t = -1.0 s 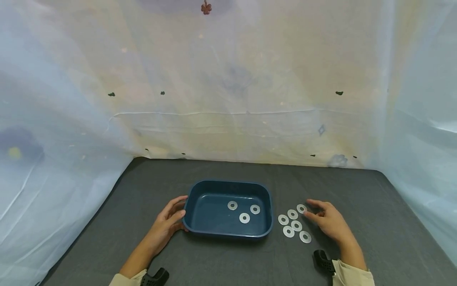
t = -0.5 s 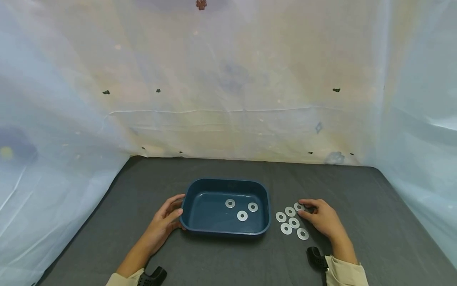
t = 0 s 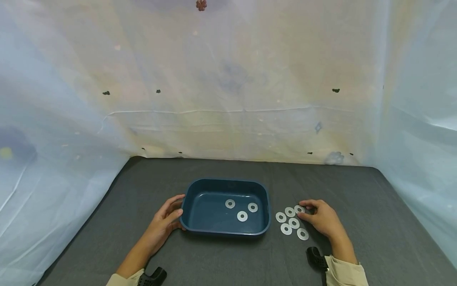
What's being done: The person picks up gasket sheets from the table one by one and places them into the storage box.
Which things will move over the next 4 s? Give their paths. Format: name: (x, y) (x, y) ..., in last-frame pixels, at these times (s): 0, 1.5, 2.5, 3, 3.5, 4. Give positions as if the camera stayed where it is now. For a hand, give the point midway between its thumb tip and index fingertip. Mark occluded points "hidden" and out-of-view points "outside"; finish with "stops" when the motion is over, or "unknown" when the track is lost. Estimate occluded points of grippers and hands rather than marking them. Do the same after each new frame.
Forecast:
silver metal washer gasket: (299, 210) (304, 211) (300, 210) (281, 207) (259, 210) (259, 208)
right hand: (297, 212) (299, 213) (294, 211) (276, 209) (254, 213) (253, 211)

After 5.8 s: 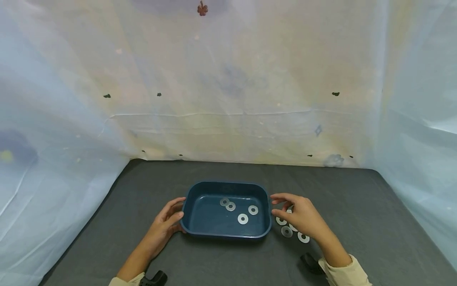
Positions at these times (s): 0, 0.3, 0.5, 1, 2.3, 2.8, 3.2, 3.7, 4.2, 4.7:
silver metal washer gasket: (303, 237) (303, 237) (303, 237) (304, 236) (306, 234) (306, 236) (306, 236) (307, 234) (302, 226) (293, 221)
right hand: (269, 206) (281, 214) (289, 224) (300, 238) (298, 235) (300, 239) (300, 241) (303, 240) (296, 231) (288, 224)

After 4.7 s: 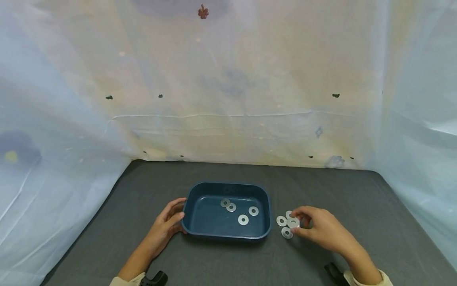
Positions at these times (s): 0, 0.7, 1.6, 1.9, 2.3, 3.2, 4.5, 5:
silver metal washer gasket: (293, 222) (280, 213) (269, 207) (269, 206) (267, 206) (256, 216) stops
right hand: (288, 226) (275, 217) (265, 211) (264, 210) (262, 208) (266, 205) (287, 216) (288, 217)

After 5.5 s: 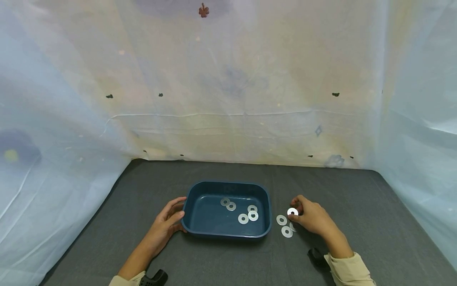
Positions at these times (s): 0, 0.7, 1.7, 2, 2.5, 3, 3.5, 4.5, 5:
silver metal washer gasket: (292, 212) (293, 212) (293, 213) (293, 212) (294, 211) (294, 209) (294, 208) (296, 202) (297, 198)
right hand: (288, 213) (288, 215) (289, 216) (289, 216) (289, 214) (290, 212) (290, 210) (291, 205) (292, 201)

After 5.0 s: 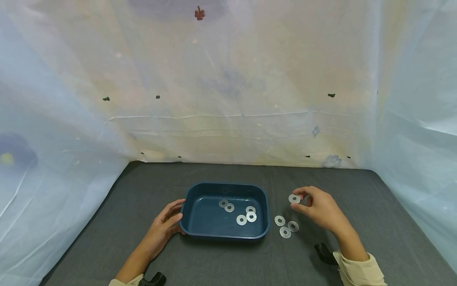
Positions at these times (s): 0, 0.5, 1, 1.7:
silver metal washer gasket: (294, 199) (294, 197) (281, 194) (262, 197)
right hand: (290, 201) (290, 199) (277, 197) (256, 200)

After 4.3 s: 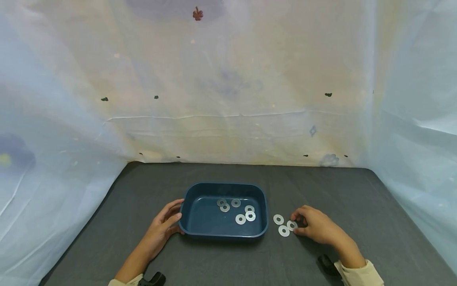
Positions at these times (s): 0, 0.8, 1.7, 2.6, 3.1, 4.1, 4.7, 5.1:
silver metal washer gasket: (292, 226) (295, 223) (295, 220) (295, 218) (295, 214) (296, 209) (289, 204) (278, 199)
right hand: (290, 230) (289, 227) (290, 225) (290, 221) (291, 217) (292, 211) (285, 207) (274, 202)

